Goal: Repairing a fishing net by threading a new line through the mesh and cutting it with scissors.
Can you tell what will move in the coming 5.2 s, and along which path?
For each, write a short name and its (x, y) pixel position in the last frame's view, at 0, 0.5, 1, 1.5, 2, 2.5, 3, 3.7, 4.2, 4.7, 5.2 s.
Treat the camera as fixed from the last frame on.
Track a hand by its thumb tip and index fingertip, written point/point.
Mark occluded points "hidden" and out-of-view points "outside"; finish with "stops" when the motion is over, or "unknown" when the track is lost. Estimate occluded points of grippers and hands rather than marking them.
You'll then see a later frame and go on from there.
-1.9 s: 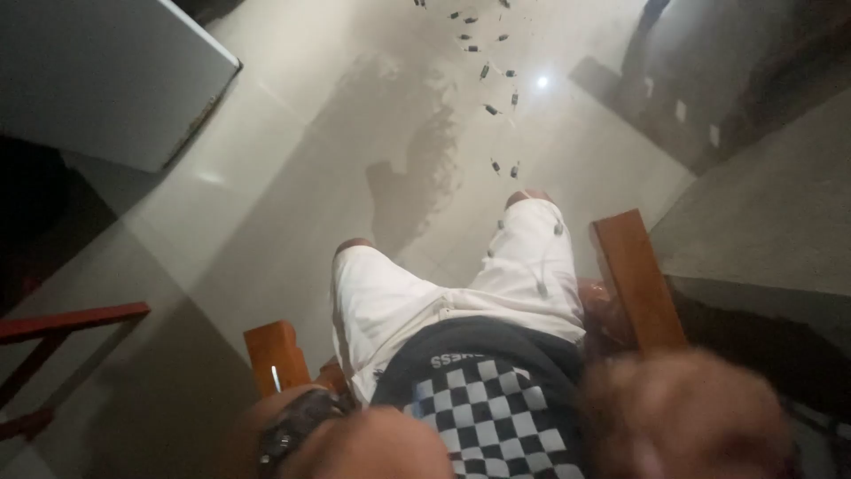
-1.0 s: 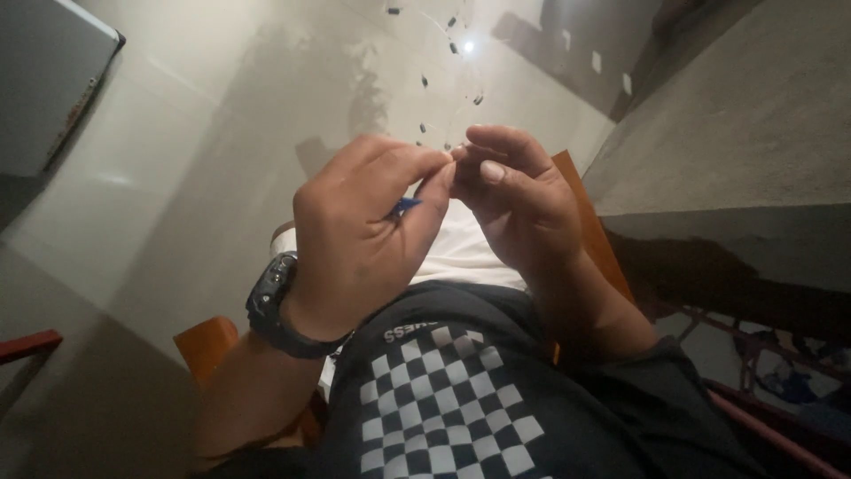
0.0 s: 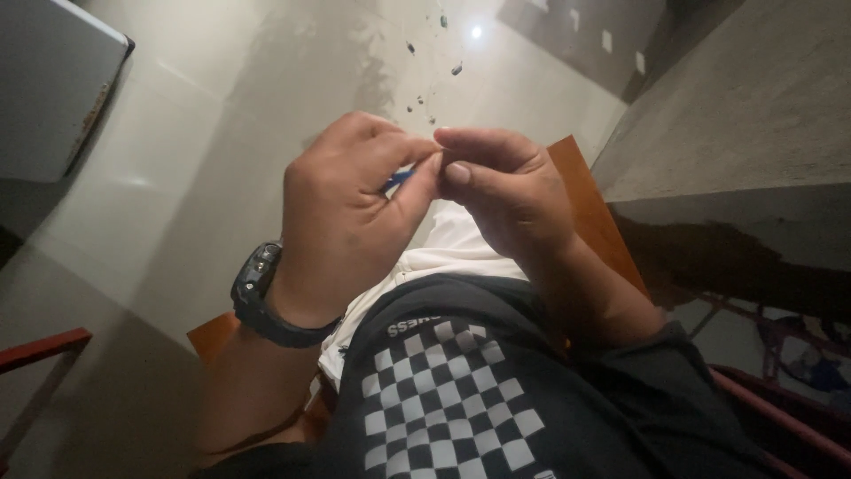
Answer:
blue plastic netting needle: (396, 180) (402, 180) (406, 206) (407, 224) (372, 229) (355, 243) (394, 252) (388, 217) (431, 171) (481, 178) (384, 221)
clear fishing net with small weights: (432, 90) (438, 87) (445, 98) (417, 91) (414, 106) (396, 98) (379, 107) (410, 108) (403, 110) (400, 109) (380, 100)
left hand: (437, 155)/(440, 150) (455, 159)/(454, 157) (468, 190)/(462, 182) (451, 200)/(451, 196) (414, 214)/(420, 219) (393, 215)/(399, 220) (410, 214)/(407, 206) (393, 217)/(399, 197) (417, 177)/(428, 169) (482, 194)/(498, 164) (383, 241)/(376, 216)
right hand: (456, 175)/(440, 138) (461, 180)/(458, 152) (475, 201)/(473, 190) (455, 208)/(446, 207) (441, 231)/(437, 219) (409, 197)/(388, 191) (417, 195)/(407, 184) (509, 169)/(502, 168) (512, 193)/(504, 193) (481, 198)/(476, 196) (463, 188)/(462, 188)

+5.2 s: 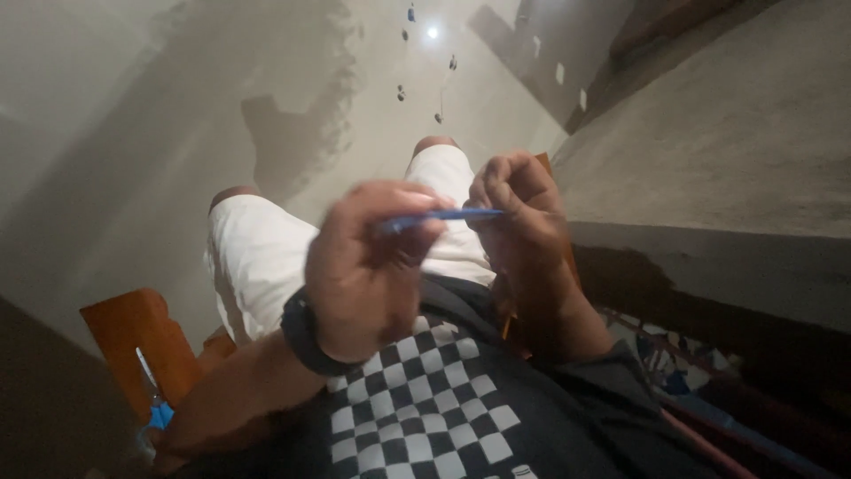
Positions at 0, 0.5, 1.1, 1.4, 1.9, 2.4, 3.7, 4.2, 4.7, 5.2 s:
blue plastic netting needle: (439, 216) (363, 198) (374, 173) (409, 225) (387, 235) hidden (478, 159) (447, 181) (367, 248) (432, 267)
clear fishing net with small weights: (428, 80) (441, 102) (431, 97) (440, 95) (439, 96) (433, 93) (447, 92) (443, 87) (432, 89) (419, 90)
left hand: (435, 237)/(427, 208) (341, 213)/(307, 191) (316, 169)/(316, 155) (357, 151)/(401, 160) (356, 161)/(404, 154) (435, 207)/(460, 192) (483, 187)/(483, 160) (437, 178)/(420, 160) (415, 232)/(417, 211) (443, 263)/(457, 255)
right hand: (499, 192)/(497, 191) (503, 211)/(500, 209) (499, 210)/(495, 209) (498, 194)/(499, 198) (502, 196)/(503, 194) (509, 193)/(507, 191) (514, 200)/(508, 201) (504, 180)/(499, 182) (489, 185)/(486, 183) (474, 200)/(469, 202)

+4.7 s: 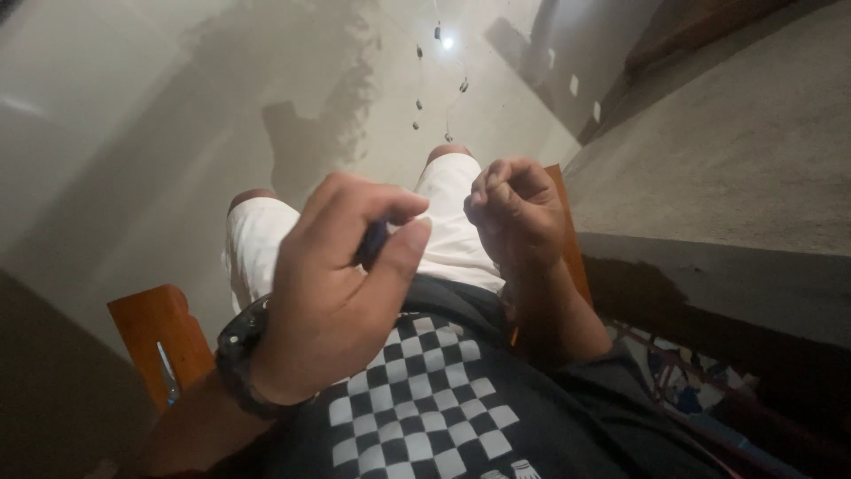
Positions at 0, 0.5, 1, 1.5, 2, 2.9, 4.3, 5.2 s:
blue plastic netting needle: (375, 241) (437, 264) (435, 271) (468, 171) (494, 174) (442, 205) (440, 185) (345, 267)
clear fishing net with small weights: (443, 93) (430, 93) (433, 93) (451, 90) (450, 92) (424, 85) (447, 94) (449, 98)
left hand: (421, 227)/(424, 208) (449, 261)/(462, 253) (441, 263)/(465, 237) (461, 187)/(473, 154) (478, 178)/(480, 176) (437, 213)/(428, 162) (397, 181)/(394, 159) (458, 247)/(450, 267)
right hand: (496, 187)/(493, 185) (481, 201)/(476, 202) (499, 195)/(493, 192) (535, 202)/(529, 199) (549, 201)/(545, 198) (494, 197)/(489, 194) (508, 206)/(503, 207) (498, 204)/(490, 199)

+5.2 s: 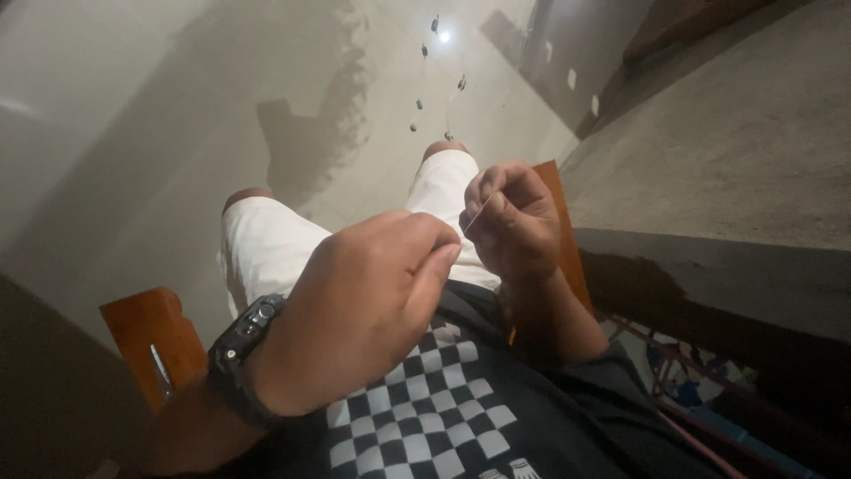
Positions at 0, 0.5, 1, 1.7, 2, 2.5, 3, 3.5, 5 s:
blue plastic netting needle: (338, 269) (307, 296) (312, 290) (312, 289) (309, 292) (330, 281) (369, 272) (374, 271) (401, 245)
clear fishing net with small weights: (443, 93) (444, 96) (434, 101) (439, 104) (437, 98) (422, 84) (423, 93) (421, 89) (403, 95)
left hand: (454, 246)/(447, 267) (448, 288)/(423, 317) (443, 286)/(421, 314) (439, 297)/(420, 317) (446, 293)/(418, 316) (462, 281)/(446, 301) (492, 282)/(474, 303) (495, 285)/(485, 295) (391, 203)/(413, 167)
right hand: (495, 201)/(486, 196) (484, 210)/(481, 207) (475, 213)/(469, 214) (473, 219)/(468, 219) (474, 215)/(467, 210) (490, 189)/(471, 166) (509, 194)/(485, 188) (486, 188)/(486, 181) (539, 169)/(533, 177)

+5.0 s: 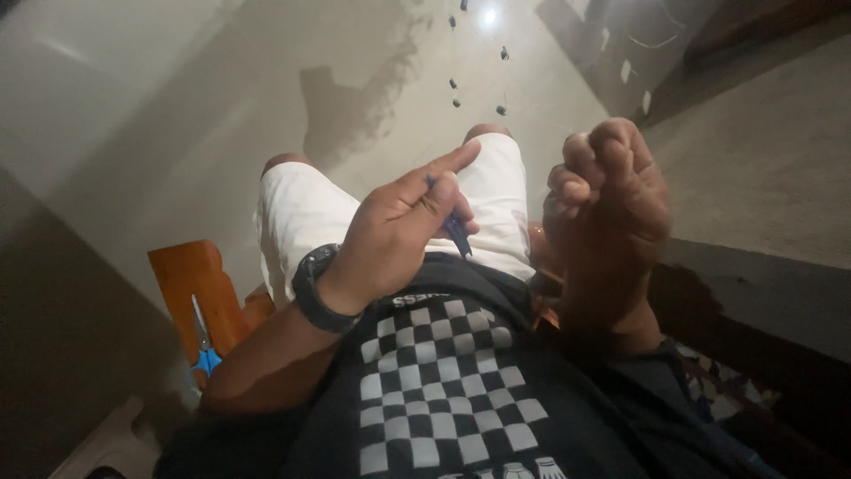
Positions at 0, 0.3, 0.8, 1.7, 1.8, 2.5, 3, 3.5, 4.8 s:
blue plastic netting needle: (452, 226) (445, 229) (446, 218) (434, 259) (432, 264) (405, 231) (421, 240) (437, 248) (379, 260)
clear fishing net with small weights: (481, 67) (500, 67) (520, 72) (491, 105) (498, 101) (497, 98) (496, 86) (483, 92) (559, 80)
left hand: (449, 182)/(473, 146) (450, 188)/(455, 186) (430, 178)/(459, 170) (458, 240)/(433, 272) (454, 232)/(435, 268) (364, 183)/(378, 199) (436, 240)/(397, 278) (440, 203)/(440, 231) (382, 208)/(355, 244)
right hand: (619, 160)/(612, 169) (633, 168)/(631, 165) (631, 176)/(636, 170) (564, 208)/(552, 206) (549, 191)/(539, 196) (597, 207)/(590, 189) (555, 149)/(550, 145) (586, 167)/(580, 164) (718, 101)/(718, 84)

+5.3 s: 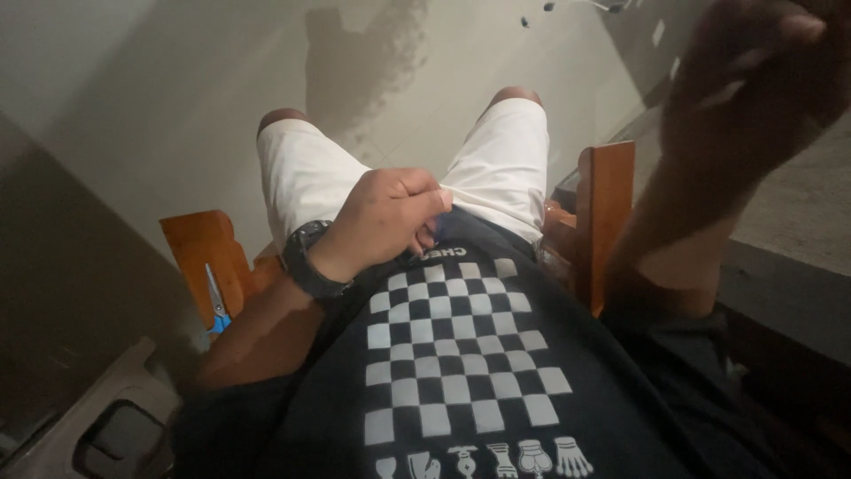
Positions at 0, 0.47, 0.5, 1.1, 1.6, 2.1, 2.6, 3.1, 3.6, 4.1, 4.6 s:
blue plastic netting needle: (433, 226) (349, 151) (330, 142) (214, 110) (308, 311) (356, 248) (451, 123) (680, 100) (712, 111) (712, 301) (571, 289)
clear fishing net with small weights: (585, 8) (609, 29) (612, 34) (642, 59) outside outside outside outside outside outside outside
left hand: (449, 194)/(440, 223) (302, 103)/(310, 118) (275, 98)/(282, 113) (139, 114)/(119, 103) (288, 282)/(297, 271) unknown
right hand: (850, 29)/outside outside (845, 125)/(846, 109) (774, 156)/(775, 142) (711, 155)/(709, 149) (651, 148)/(659, 131) (691, 112)/(691, 99) (715, 130)/(708, 114) (705, 144)/(700, 131) (651, 135)/(642, 133) (668, 135)/(667, 131)

